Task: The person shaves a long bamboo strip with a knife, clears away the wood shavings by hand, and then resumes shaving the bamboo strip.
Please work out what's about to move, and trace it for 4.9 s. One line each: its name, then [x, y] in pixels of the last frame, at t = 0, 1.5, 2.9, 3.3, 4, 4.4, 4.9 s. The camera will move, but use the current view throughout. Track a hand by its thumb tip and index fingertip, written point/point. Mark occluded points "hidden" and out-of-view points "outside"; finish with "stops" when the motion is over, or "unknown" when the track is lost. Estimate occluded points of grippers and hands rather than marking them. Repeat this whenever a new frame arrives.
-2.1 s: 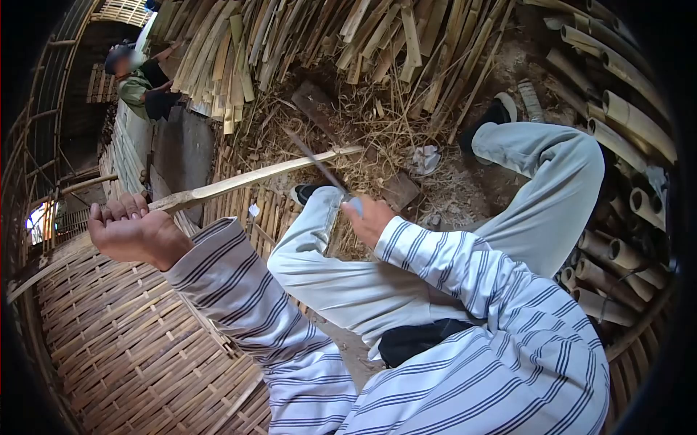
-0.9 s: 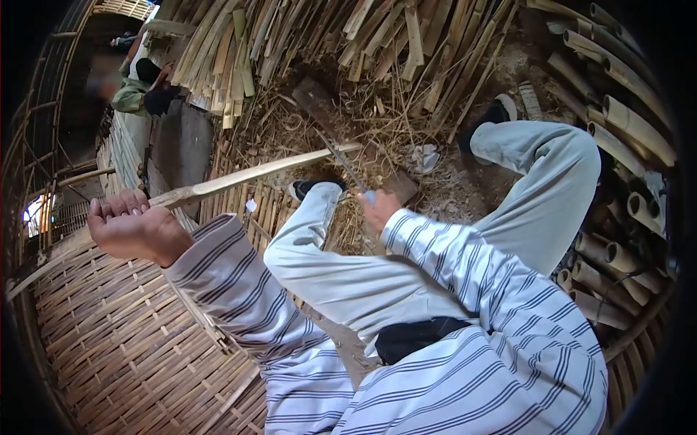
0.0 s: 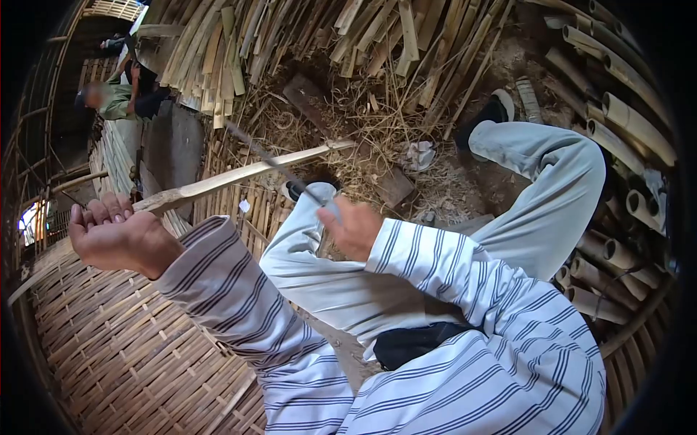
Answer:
long bamboo strip: [196, 189] [185, 192] [208, 181] [211, 215] [216, 209] [214, 204] [212, 197]
knife with pale handle: [285, 173] [337, 159] [301, 159] [307, 167] [286, 180] [296, 169] [334, 161]
left hand: [77, 211]/[94, 232] [66, 213]/[95, 238] [84, 210]/[103, 243] [99, 263]/[122, 288] [97, 257]/[124, 288] [94, 249]/[118, 278] [90, 240]/[112, 267]
right hand: [322, 213]/[338, 216] [357, 199]/[359, 201] [334, 191]/[348, 200] [333, 196]/[347, 208] [324, 212]/[344, 217] [329, 204]/[347, 209] [352, 187]/[365, 193]

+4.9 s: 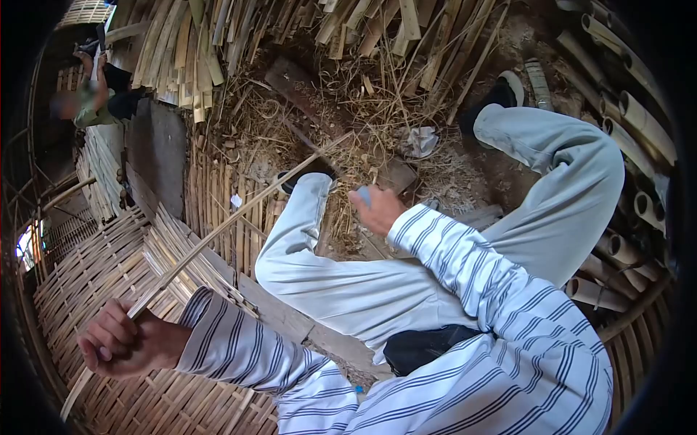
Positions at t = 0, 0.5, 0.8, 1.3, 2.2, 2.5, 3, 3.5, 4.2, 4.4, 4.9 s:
long bamboo strip: [196, 250] [185, 241] [170, 229] [154, 227] [147, 222] [148, 224] [150, 229] [152, 226] [156, 223] [153, 234] [146, 245]
knife with pale handle: [330, 164] [383, 169] [367, 173] [375, 177] [379, 180] [392, 182] [387, 172] [375, 175] [374, 173] [360, 165] [362, 149]
left hand: [84, 340]/[115, 357] [74, 312]/[95, 331] [57, 283]/[74, 291] [50, 266]/[66, 280] [46, 255]/[63, 273] [46, 258]/[64, 277] [46, 266]/[61, 277] [45, 265]/[59, 275] [41, 261]/[62, 283] [37, 275]/[62, 298] [42, 279]/[64, 300]
right hand: [354, 195]/[367, 196] [399, 175]/[393, 202] [397, 210]/[417, 209] [404, 212]/[425, 208] [402, 210]/[422, 204] [409, 183]/[410, 210] [400, 199]/[416, 196] [394, 206]/[412, 201] [394, 203]/[410, 199] [379, 193]/[395, 196] [378, 176]/[390, 195]

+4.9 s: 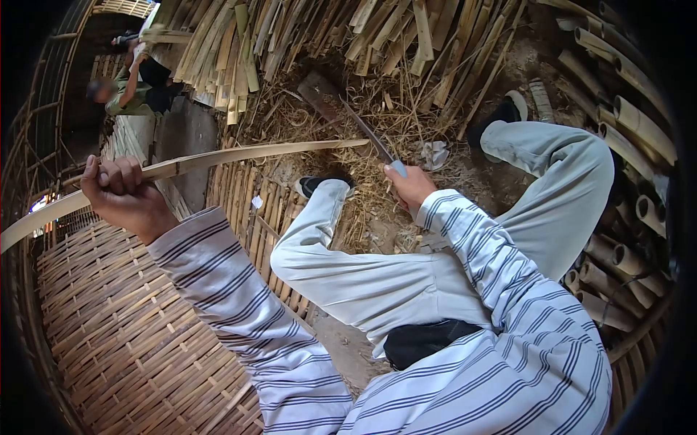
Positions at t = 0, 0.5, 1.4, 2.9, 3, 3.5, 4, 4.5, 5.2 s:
long bamboo strip: [194, 162] [194, 172] [179, 251] [260, 231] [264, 260] [253, 253] [190, 272] [208, 212] [221, 209]
knife with pale handle: [377, 144] [395, 164] [433, 142] [454, 78] [454, 77] [454, 80] [388, 137] [336, 150] [342, 158]
left hand: [91, 159]/[103, 185] [92, 178]/[105, 203] [116, 400]/[125, 399] [146, 407]/[149, 399] [153, 419]/[156, 409] [152, 424]/[156, 416] [111, 328]/[119, 331] [119, 259]/[126, 267] [122, 269]/[128, 272]
right hand: [389, 167]/[399, 186] [407, 163]/[401, 182] [419, 153]/[421, 164] [428, 114]/[430, 121] [427, 118]/[428, 125] [435, 115]/[442, 120] [403, 167]/[420, 160] [367, 170]/[378, 177] [365, 174]/[380, 179]

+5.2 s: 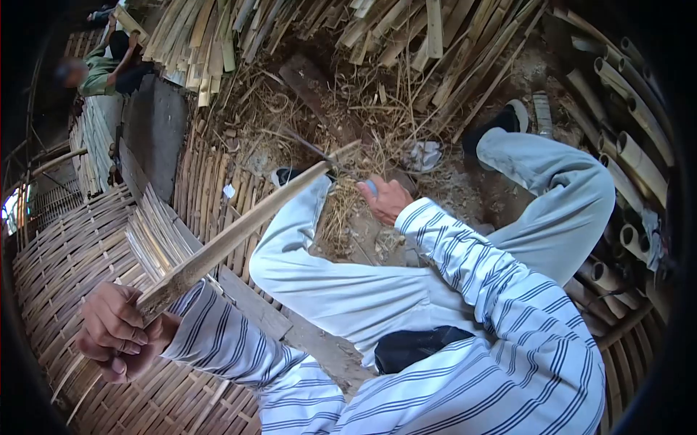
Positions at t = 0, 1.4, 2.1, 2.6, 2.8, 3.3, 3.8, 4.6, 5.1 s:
long bamboo strip: [207, 258] [220, 250] [208, 269] [209, 259] [209, 270] [212, 282] [215, 282] [224, 274] [216, 273]
knife with pale handle: [335, 164] [352, 165] [375, 169] [369, 172] [378, 165] [382, 158] [383, 176] [353, 161] [374, 161]
left hand: [111, 363]/[116, 354] [121, 359]/[124, 353] [126, 360]/[131, 358] [118, 336]/[125, 341] [134, 345]/[140, 350] [138, 369]/[141, 363] [146, 371]/[146, 366] [148, 366]/[151, 362] [143, 362]/[148, 363]
right hand: [362, 186]/[376, 188] [371, 182]/[381, 180] [389, 185]/[398, 179] [383, 192]/[393, 190] [386, 177]/[401, 174] [393, 171]/[407, 168] [393, 192]/[407, 187] [374, 183]/[385, 181] [385, 172]/[400, 172]

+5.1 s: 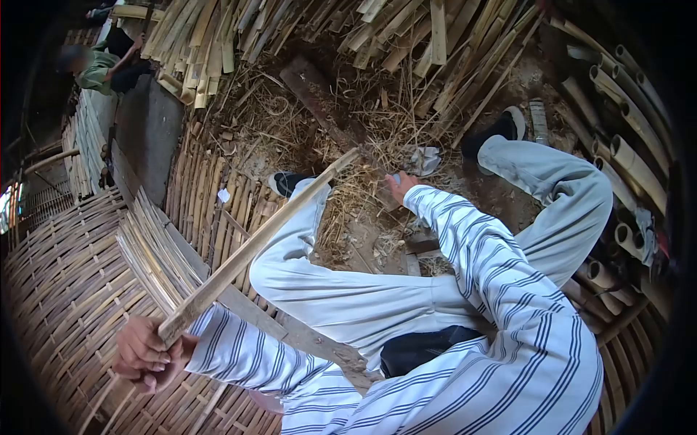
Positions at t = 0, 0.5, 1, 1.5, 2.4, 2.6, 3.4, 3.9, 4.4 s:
long bamboo strip: [223, 276] [213, 317] [349, 253] [539, 87] [594, 149] [586, 134] [604, 74] [594, 73] [592, 71]
knife with pale handle: [376, 165] [432, 137] [541, 95] [647, 121] hidden [646, 122] [646, 102] [637, 101] [631, 103]
thin bamboo shaving: hidden hidden hidden hidden hidden hidden outside [215, 77] [159, 217]
left hand: [144, 375]/[148, 375] outside [189, 405]/[183, 394] [265, 202]/[269, 194] unknown
right hand: [388, 176]/[401, 176] [423, 166]/[432, 178] [498, 88]/[494, 102] [617, 86]/[619, 98] [622, 143]/[618, 121] [614, 130]/[611, 112] [612, 102]/[603, 95] [605, 102]/[595, 89] [603, 95]/[591, 87]

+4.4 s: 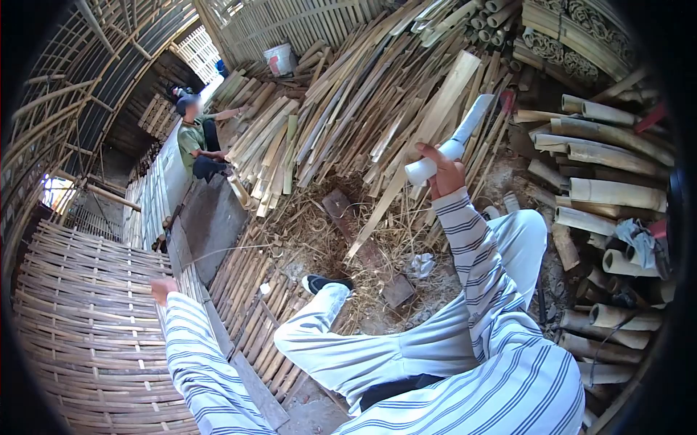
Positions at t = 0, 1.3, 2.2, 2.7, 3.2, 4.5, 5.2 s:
long bamboo strip: [419, 141] [306, 154] [212, 155] [201, 177] [229, 152] [235, 198] [227, 167]
knife with pale handle: [460, 137] [410, 132] [277, 136] [287, 192] [290, 181] [363, 236] [315, 175]
left hand: [165, 279]/[164, 281] [296, 94]/[291, 78] [129, 58]/[136, 44] [116, 85]/[114, 68] [112, 81]/[133, 69] [103, 124]/[112, 122] [131, 83]/[144, 85]
right hand: [423, 148]/[432, 149] [379, 162]/[385, 160] [319, 199]/[316, 194] [301, 208]/[313, 217] [320, 222]/[325, 227] [370, 252]/[375, 263] [339, 218]/[346, 227]

